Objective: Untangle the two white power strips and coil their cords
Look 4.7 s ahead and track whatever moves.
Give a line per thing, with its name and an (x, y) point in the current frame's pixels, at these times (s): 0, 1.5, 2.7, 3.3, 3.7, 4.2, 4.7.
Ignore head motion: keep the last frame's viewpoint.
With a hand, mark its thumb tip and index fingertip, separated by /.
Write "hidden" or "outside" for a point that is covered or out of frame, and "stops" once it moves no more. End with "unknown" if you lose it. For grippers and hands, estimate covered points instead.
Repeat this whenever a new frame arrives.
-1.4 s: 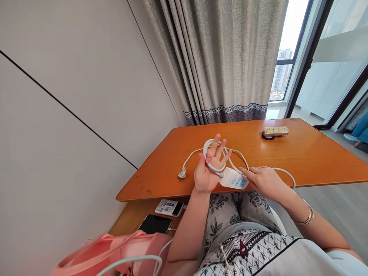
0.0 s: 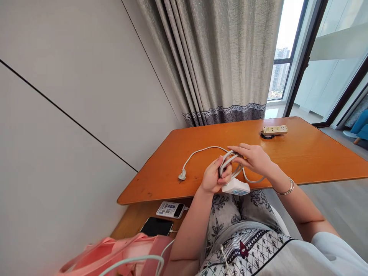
white power strip with blue sockets and white cord: (236, 186) (237, 201) (239, 191) (227, 177) (225, 176) (227, 185) (239, 206)
left hand: (224, 154)/(226, 167) (223, 156)/(227, 172) (213, 150)/(212, 167) (178, 149)/(186, 164) (205, 154)/(211, 165) (222, 163)/(225, 173) (213, 159)/(219, 180)
right hand: (232, 159)/(227, 149) (241, 153)/(242, 160) (240, 155)/(237, 159) (250, 159)/(243, 152) (234, 179)/(236, 180) (225, 189)/(233, 190) (236, 152)/(226, 151)

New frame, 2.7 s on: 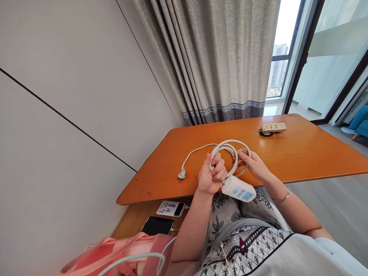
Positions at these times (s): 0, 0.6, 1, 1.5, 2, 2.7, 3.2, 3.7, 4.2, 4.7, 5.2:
white power strip with blue sockets and white cord: (238, 189) (226, 175) (224, 174) (226, 183) (238, 204) (241, 196) (242, 199) (240, 198) (225, 179) (225, 182) (220, 174)
left hand: (211, 149)/(211, 166) (176, 148)/(184, 163) (204, 152)/(210, 163) (221, 161)/(224, 171) (212, 158)/(217, 179) (210, 154)/(213, 171) (212, 152)/(216, 170) (217, 157)/(218, 174) (166, 152)/(180, 166) (165, 154)/(181, 171) (192, 164)/(205, 170)
right hand: (239, 152)/(236, 157) (249, 157)/(242, 150) (233, 177)/(235, 178) (224, 187)/(232, 188) (235, 150)/(225, 149) (232, 158)/(233, 158) (236, 156)/(233, 159) (239, 154)/(236, 163) (238, 167)/(232, 161) (244, 159)/(236, 151) (234, 183)/(226, 182)

